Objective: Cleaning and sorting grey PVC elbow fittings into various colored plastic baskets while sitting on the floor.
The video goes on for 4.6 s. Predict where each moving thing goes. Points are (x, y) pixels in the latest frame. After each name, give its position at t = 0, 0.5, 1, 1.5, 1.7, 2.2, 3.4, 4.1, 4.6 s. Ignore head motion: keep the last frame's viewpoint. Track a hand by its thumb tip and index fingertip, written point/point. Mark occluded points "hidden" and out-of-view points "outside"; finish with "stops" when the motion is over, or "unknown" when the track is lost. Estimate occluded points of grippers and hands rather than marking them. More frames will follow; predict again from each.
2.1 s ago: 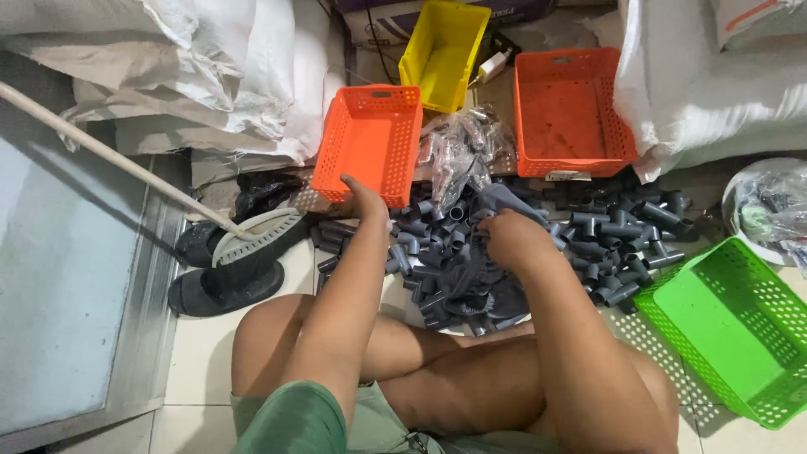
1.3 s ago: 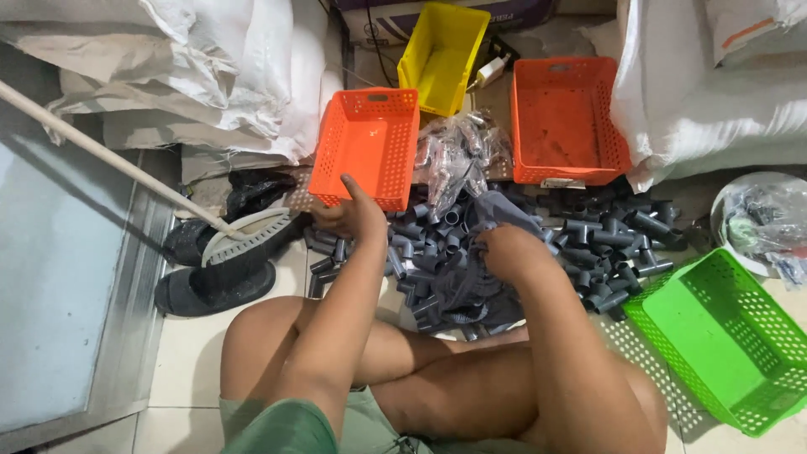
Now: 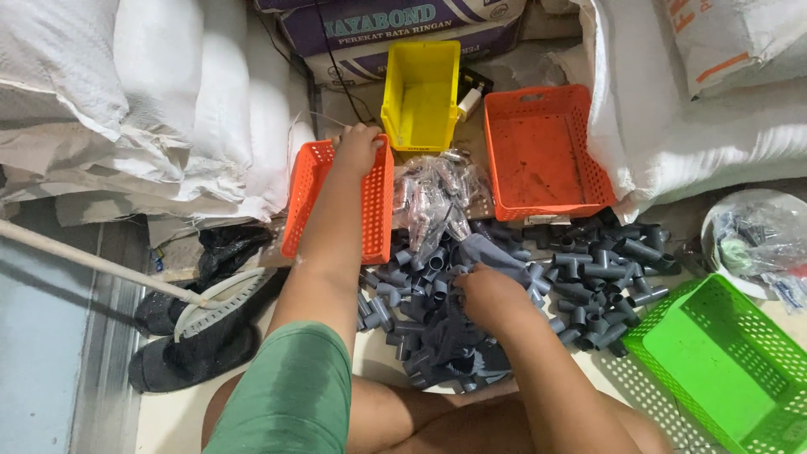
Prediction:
bright orange perforated basket: (343, 199) (350, 190) (339, 173) stops
grey cloth: (469, 309) (468, 312) (475, 303) (492, 288) (487, 299) (468, 305) (419, 313) (416, 299) (410, 313)
grey PVC elbow fitting: hidden hidden hidden hidden hidden (346, 261) (349, 273) (365, 285) (363, 288)
left hand: (379, 140)/(379, 131) (361, 124)/(371, 121) (338, 109)/(328, 78) (333, 288)/(330, 274) (354, 278)/(343, 266) (347, 258)/(337, 256) (340, 269)/(363, 264) (371, 284)/(374, 284) (373, 292)/(369, 277)
right hand: (466, 292)/(463, 285) (466, 294)/(459, 287) (481, 252)/(493, 266) (530, 237)/(530, 212) (518, 253)/(516, 225) (479, 269)/(473, 241) (420, 300)/(413, 273) (390, 307)/(383, 290) (377, 332)/(406, 257)

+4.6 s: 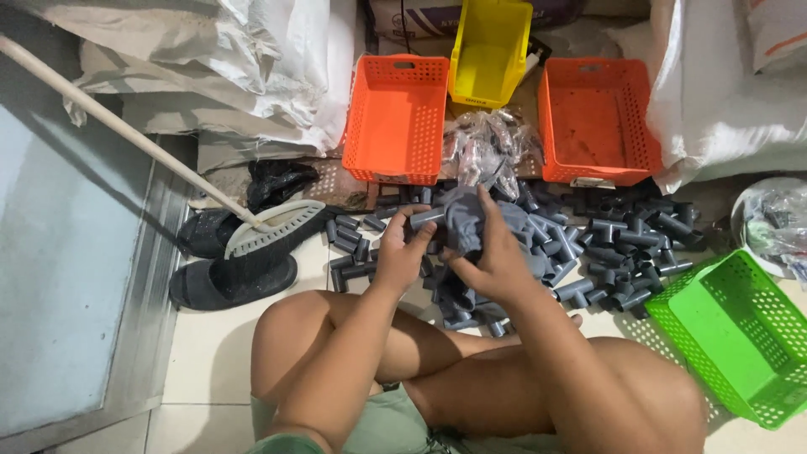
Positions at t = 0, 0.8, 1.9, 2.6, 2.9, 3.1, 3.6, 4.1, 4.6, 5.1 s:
grey cloth: (479, 240) (485, 246) (470, 263) (484, 244) (483, 245) (488, 243) (483, 244) (502, 239) (525, 228) (490, 227)
grey PVC elbow fitting: (426, 219) (431, 224) (421, 214) hidden hidden hidden (420, 217) (439, 235) (435, 221) (446, 242)
left hand: (438, 223)/(431, 211) (432, 215)/(433, 228) (426, 216)/(423, 194) (442, 229)/(432, 203) (415, 201)/(427, 182) (434, 231)/(450, 218) (400, 202)/(426, 185) (427, 218)/(452, 206) (429, 213)/(436, 199) (448, 230)/(454, 223)
right hand: (445, 255)/(482, 186) (451, 252)/(471, 204) (477, 230)/(474, 221) (437, 263)/(429, 219) (435, 275)/(420, 242) (444, 246)/(429, 203) (504, 222)/(503, 198) (528, 216)/(528, 202) (528, 191)/(531, 190) (455, 220)/(462, 218)

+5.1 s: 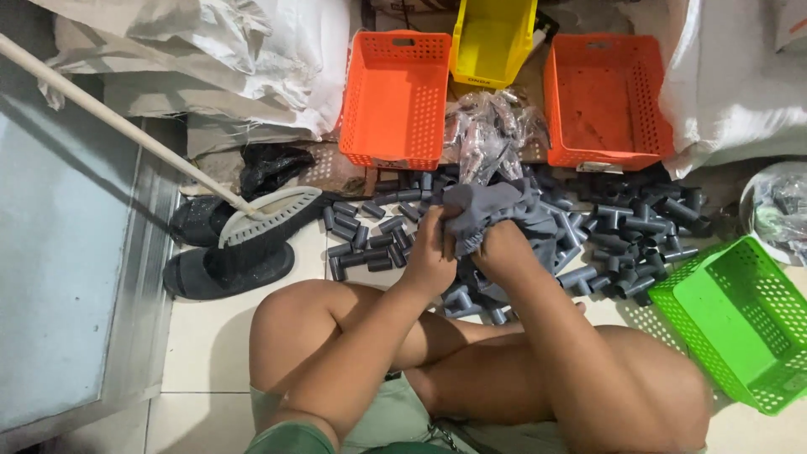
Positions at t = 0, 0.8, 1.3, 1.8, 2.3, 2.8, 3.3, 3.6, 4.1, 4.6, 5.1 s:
grey cloth: (492, 217) (504, 243) (498, 257) (523, 232) (500, 252) (505, 216) (502, 217) (524, 227) (500, 219) (487, 234) (488, 242)
grey PVC elbow fitting: (446, 233) (446, 241) (445, 246) (450, 254) (455, 261) (455, 220) (446, 218) (450, 217) (447, 217) (452, 221) (447, 211)
left hand: (448, 221)/(455, 213) (470, 273)/(471, 241) (473, 250)/(461, 240) (488, 251)/(481, 230) (462, 280)/(460, 255) (455, 213)/(461, 209) (462, 222)/(451, 207) (463, 224)/(450, 209) (458, 215)/(452, 205) (464, 229)/(462, 209) (446, 218)/(430, 202)
right hand: (455, 210)/(462, 208) (562, 264)/(545, 261) (515, 221)/(511, 207) (592, 256)/(594, 246) (522, 241)/(537, 236) (538, 194)/(546, 143) (545, 217)/(557, 217) (591, 198)/(598, 212) (471, 229)/(467, 220) (471, 234)/(463, 227) (497, 219)/(501, 208)

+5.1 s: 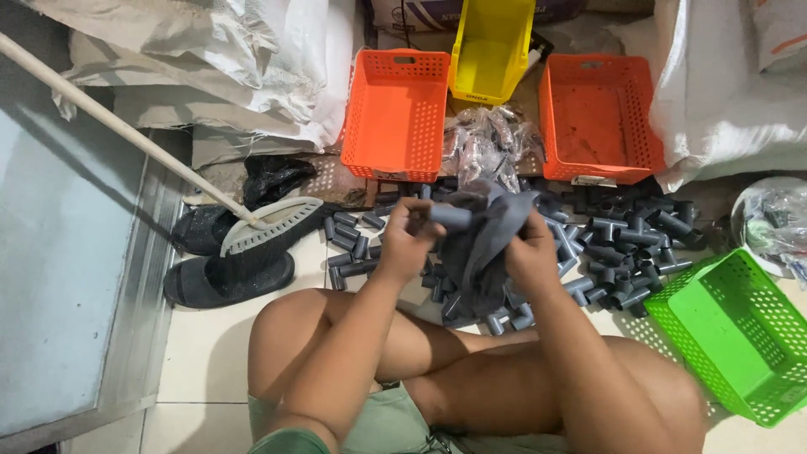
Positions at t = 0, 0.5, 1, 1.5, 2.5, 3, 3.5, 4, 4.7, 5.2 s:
grey cloth: (487, 248) (485, 239) (487, 243) (491, 244) (485, 248) (490, 246) (483, 240) (626, 223) (543, 238) (542, 252)
grey PVC elbow fitting: (446, 217) (444, 229) (463, 232) (460, 225) (465, 226) (460, 219) (441, 222) (441, 221) (444, 228) (452, 238)
left hand: (445, 224)/(430, 208) (460, 230)/(463, 210) (458, 239)/(470, 211) (458, 239)/(461, 228) (473, 239)/(454, 218) (462, 231)/(459, 218) (457, 231)/(448, 209) (454, 234)/(447, 199) (452, 233)/(445, 214) (457, 246)/(448, 232)
right hand: (495, 226)/(499, 215) (473, 242)/(469, 211) (484, 225)/(485, 202) (484, 230)/(465, 216) (499, 226)/(485, 213) (484, 230)/(468, 210) (514, 217)/(520, 201) (778, 225)/(802, 223) (461, 238)/(466, 252) (466, 247)/(456, 243)

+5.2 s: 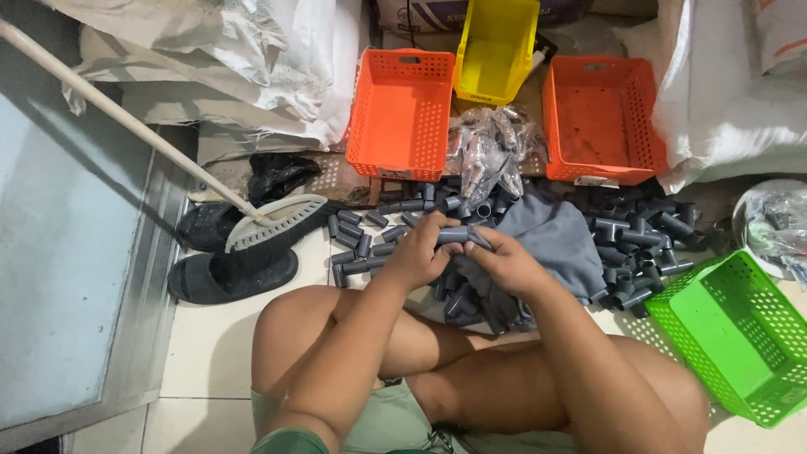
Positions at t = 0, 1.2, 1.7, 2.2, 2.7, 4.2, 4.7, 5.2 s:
grey cloth: (542, 250) (541, 238) (547, 235) (549, 236) (553, 232) (547, 245) stops
grey PVC elbow fitting: (453, 236) (439, 228) (446, 226) (447, 225) (450, 228) (443, 216) (437, 210) (435, 216)
left hand: (458, 243)/(450, 230) (458, 234)/(445, 217) (456, 237)/(449, 219) (459, 231)/(449, 215) (466, 239)/(460, 221) (450, 216)/(446, 204) (438, 207)/(439, 192) (441, 212)/(446, 203)
right hand: (467, 245)/(457, 242) (461, 235)/(467, 223) (461, 231)/(479, 244) (462, 250)/(468, 226) (460, 248)/(475, 223) (451, 229)/(459, 195) (458, 241)/(459, 232) (455, 233)/(458, 202)

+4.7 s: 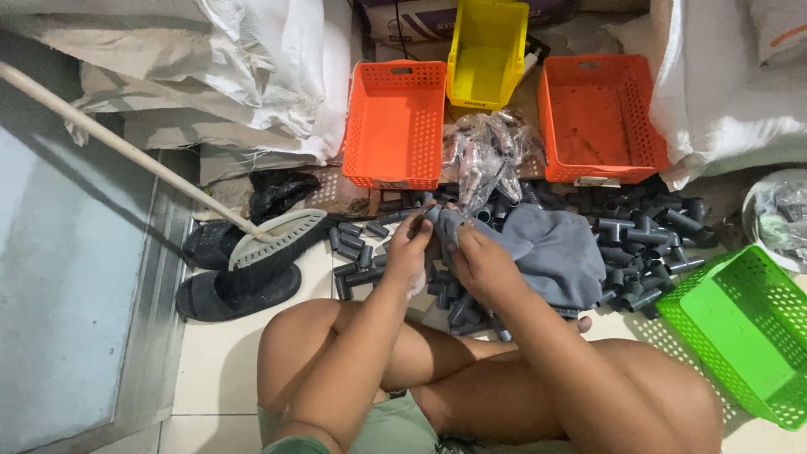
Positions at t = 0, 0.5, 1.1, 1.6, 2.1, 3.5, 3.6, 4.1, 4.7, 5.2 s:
grey PVC elbow fitting: (431, 222) (432, 227) (436, 226) (444, 228) (453, 243) (453, 232) (452, 232) (447, 234) (437, 231) (443, 233)
left hand: (431, 219)/(433, 204) (436, 224)/(442, 214) (420, 222)/(442, 213) (450, 231)/(447, 224) (455, 246)/(455, 231) (449, 237)/(451, 221) (449, 237)/(450, 222) (433, 223)/(440, 226) (438, 226)/(441, 224) (450, 230)/(451, 208)
right hand: (454, 252)/(454, 243) (449, 244)/(451, 213) (448, 245)/(450, 235) (452, 238)/(461, 227) (466, 246)/(462, 250) (465, 235)/(461, 237) (465, 233)/(462, 239) (465, 252)/(468, 251) (450, 254)/(455, 231) (473, 245)/(471, 238)

